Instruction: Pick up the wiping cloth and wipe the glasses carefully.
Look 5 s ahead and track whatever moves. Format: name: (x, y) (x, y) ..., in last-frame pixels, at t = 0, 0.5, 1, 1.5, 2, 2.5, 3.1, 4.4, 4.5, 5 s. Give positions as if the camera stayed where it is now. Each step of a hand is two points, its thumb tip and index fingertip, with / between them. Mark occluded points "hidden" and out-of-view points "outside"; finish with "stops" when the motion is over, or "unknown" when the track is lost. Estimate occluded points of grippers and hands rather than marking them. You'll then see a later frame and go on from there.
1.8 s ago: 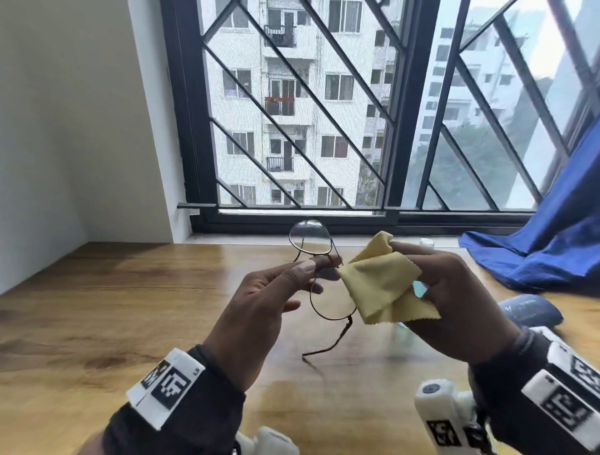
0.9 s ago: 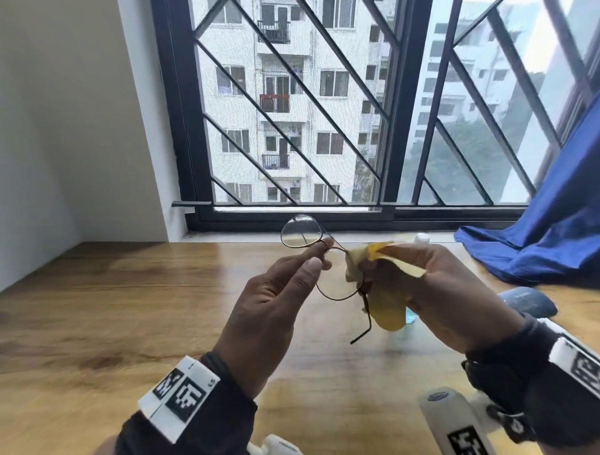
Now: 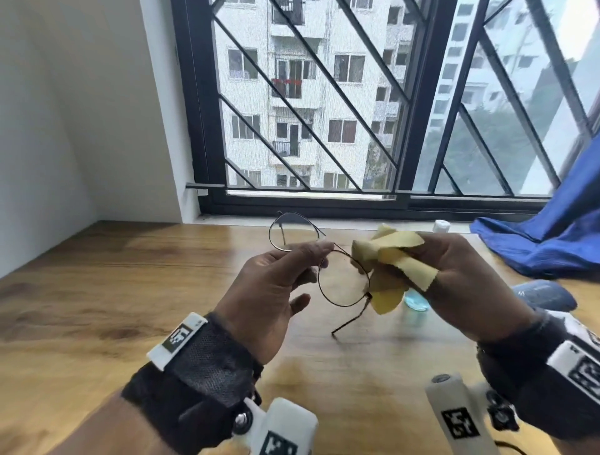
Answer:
round metal-framed glasses: (321, 251) (305, 244) (308, 242) (303, 230) (292, 223) (271, 212) (278, 214) (302, 221) stops
yellow wiping cloth: (388, 265) (388, 287) (378, 268) (353, 292) (339, 267) (315, 255) (317, 267) (331, 282) (342, 259) (335, 281)
left hand: (333, 249)/(323, 255) (316, 239)/(303, 243) (318, 238)/(308, 243) (309, 218)/(302, 236) (299, 211)/(298, 218) (285, 207)/(281, 217) (292, 211)/(296, 223) (320, 229)/(313, 241) (323, 230)/(320, 240) (318, 228)/(317, 245)
right hand: (378, 256)/(365, 261) (371, 299)/(374, 301) (360, 291)/(354, 287) (349, 324)/(331, 291) (340, 302)/(327, 279) (327, 262)/(316, 268) (316, 268)/(325, 250) (335, 263)/(381, 254) (339, 254)/(385, 248) (337, 261)/(387, 256)

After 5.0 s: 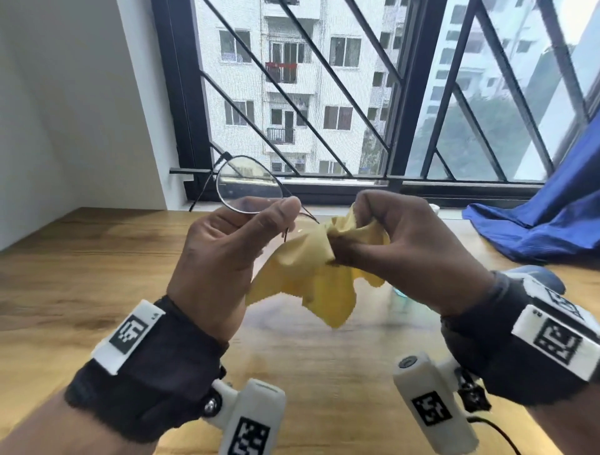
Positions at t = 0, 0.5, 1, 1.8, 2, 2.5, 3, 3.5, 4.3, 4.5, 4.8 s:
round metal-framed glasses: (281, 206) (286, 205) (279, 205) (291, 209) (290, 212) (294, 219) (297, 220) (312, 236) (335, 260) (339, 265) (341, 271)
yellow wiping cloth: (315, 266) (326, 253) (310, 269) (311, 272) (318, 261) (323, 265) (338, 238) (367, 207) (336, 251) (333, 249) (334, 237)
left hand: (296, 210)/(296, 229) (294, 208)/(298, 220) (286, 207)/(285, 224) (305, 221)/(311, 226) (306, 225)/(310, 228) (305, 232)/(320, 235) (308, 234)/(318, 230) (323, 234)/(330, 228) (330, 291)/(339, 278) (324, 285)/(326, 283) (343, 276)/(334, 272)
right hand: (317, 246)/(370, 240) (322, 242)/(368, 235) (317, 257)/(367, 246) (319, 252)/(366, 244) (317, 246)/(367, 244) (325, 245)/(360, 246) (343, 209)/(376, 224) (391, 164)/(440, 181) (319, 238)/(375, 227) (324, 235)/(375, 226) (332, 224)/(382, 218)

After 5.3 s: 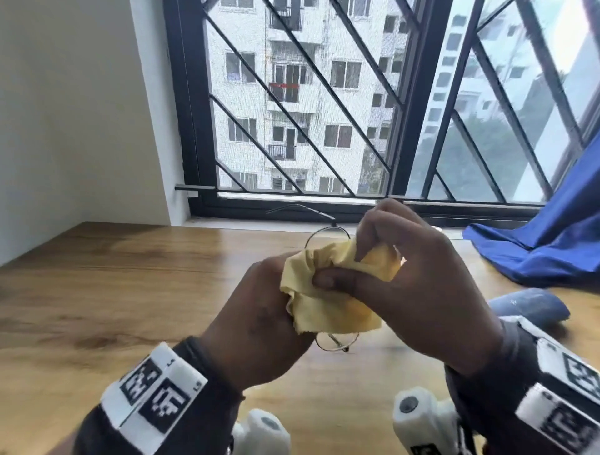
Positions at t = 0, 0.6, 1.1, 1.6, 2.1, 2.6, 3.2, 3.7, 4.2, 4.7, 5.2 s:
round metal-framed glasses: (332, 287) (337, 291) (319, 278) (324, 273) (318, 267) (327, 281) (273, 209) (302, 200) (295, 268) (314, 282) (291, 248)
yellow wiping cloth: (332, 287) (322, 278) (331, 267) (321, 283) (332, 276) (334, 249) (339, 295) (371, 256) (360, 268) (358, 271) (383, 229)
left hand: (325, 300)/(330, 305) (331, 296)/(334, 305) (308, 290)/(315, 300) (307, 296)/(320, 296) (306, 300)/(322, 297) (324, 293)/(336, 290) (282, 213)/(282, 207) (309, 242)/(311, 233) (299, 254)/(306, 232) (316, 287)/(316, 270) (286, 250)/(281, 248)
right hand: (318, 278)/(369, 266) (310, 264)/(364, 262) (332, 258)/(376, 255) (316, 278)/(363, 269) (326, 276)/(370, 266) (333, 255)/(376, 250) (330, 278)/(334, 228) (370, 234)/(363, 228) (362, 234)/(360, 228) (360, 236)/(360, 229) (399, 208)/(397, 204)

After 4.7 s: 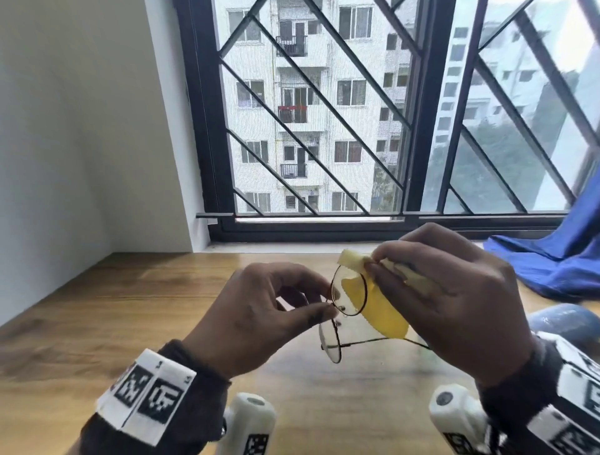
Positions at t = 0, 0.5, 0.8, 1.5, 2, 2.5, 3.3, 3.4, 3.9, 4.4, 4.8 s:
round metal-framed glasses: (336, 310) (311, 276) (310, 262) (347, 310) (351, 340) (335, 323) (348, 328) (347, 332) (348, 326) stops
yellow wiping cloth: (378, 298) (400, 254) (386, 323) (385, 295) (363, 297) (369, 317) (377, 311) (365, 314) (352, 280) (373, 278) (356, 278)
left hand: (338, 315)/(336, 297) (306, 278)/(301, 276) (305, 274)/(297, 264) (326, 302)/(337, 294) (346, 335)/(341, 338) (333, 314)/(326, 320) (341, 322)/(341, 326) (343, 324)/(343, 328) (342, 323)/(341, 327) (340, 318)/(338, 320) (338, 318)/(338, 319)
right hand: (378, 263)/(377, 256) (414, 233)/(412, 229) (369, 286)/(369, 300) (384, 269)/(377, 265) (369, 278)/(363, 269) (357, 307)/(354, 293) (362, 301)/(364, 295) (357, 310)/(356, 302) (361, 304)/(347, 298) (371, 286)/(353, 283) (368, 302)/(348, 300)

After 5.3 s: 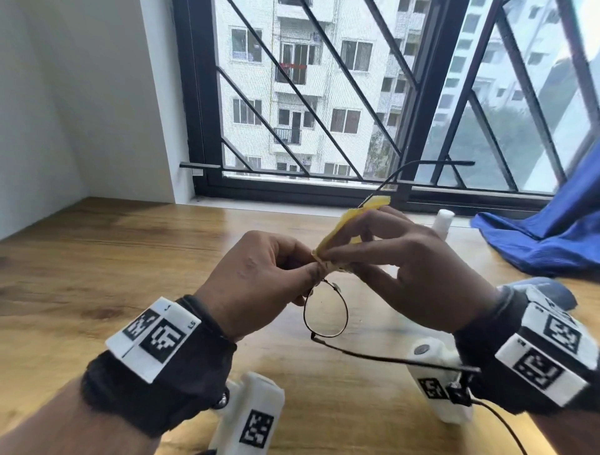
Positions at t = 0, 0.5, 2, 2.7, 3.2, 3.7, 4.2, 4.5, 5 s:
round metal-framed glasses: (328, 276) (328, 272) (327, 271) (337, 275) (339, 279) (339, 278) (339, 270) (343, 274) (339, 264)
yellow wiping cloth: (345, 227) (361, 224) (360, 266) (368, 266) (366, 267) (356, 261) (383, 251) (383, 253) (378, 217)
left hand: (324, 269)/(322, 272) (321, 266)/(321, 266) (325, 261)/(324, 262) (333, 269)/(332, 270) (335, 273)/(335, 273) (336, 271)/(334, 272) (333, 264)/(332, 266) (338, 268)/(335, 268) (328, 258)/(327, 260)
right hand: (349, 262)/(331, 257) (362, 246)/(342, 243) (348, 258)/(379, 260) (345, 255)/(382, 253) (343, 252)/(376, 253) (343, 251)/(363, 252) (355, 242)/(405, 251) (356, 241)/(404, 253) (386, 211)/(387, 232)

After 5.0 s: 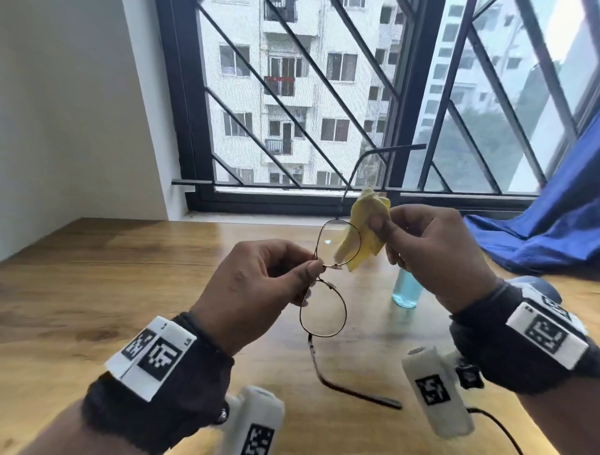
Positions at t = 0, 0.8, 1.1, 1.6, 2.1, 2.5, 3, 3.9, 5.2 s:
round metal-framed glasses: (328, 274) (306, 258) (306, 259) (322, 271) (334, 291) (334, 299) (324, 273) (328, 273) (324, 283)
yellow wiping cloth: (365, 227) (347, 231) (344, 236) (361, 220) (357, 238) (356, 250) (340, 252) (348, 258) (360, 264)
left hand: (318, 269)/(317, 271) (300, 257)/(298, 260) (299, 257)/(296, 260) (312, 267)/(309, 271) (326, 286)/(322, 289) (327, 290)/(324, 294) (320, 269)/(318, 276) (322, 272)/(323, 273) (321, 287)/(324, 293)
right hand: (371, 220)/(374, 241) (403, 189)/(333, 233) (398, 193)/(330, 235) (350, 229)/(346, 234) (359, 243)/(358, 247) (351, 250)/(353, 250) (341, 256)/(340, 258) (344, 256)/(347, 260) (367, 249)/(364, 253)

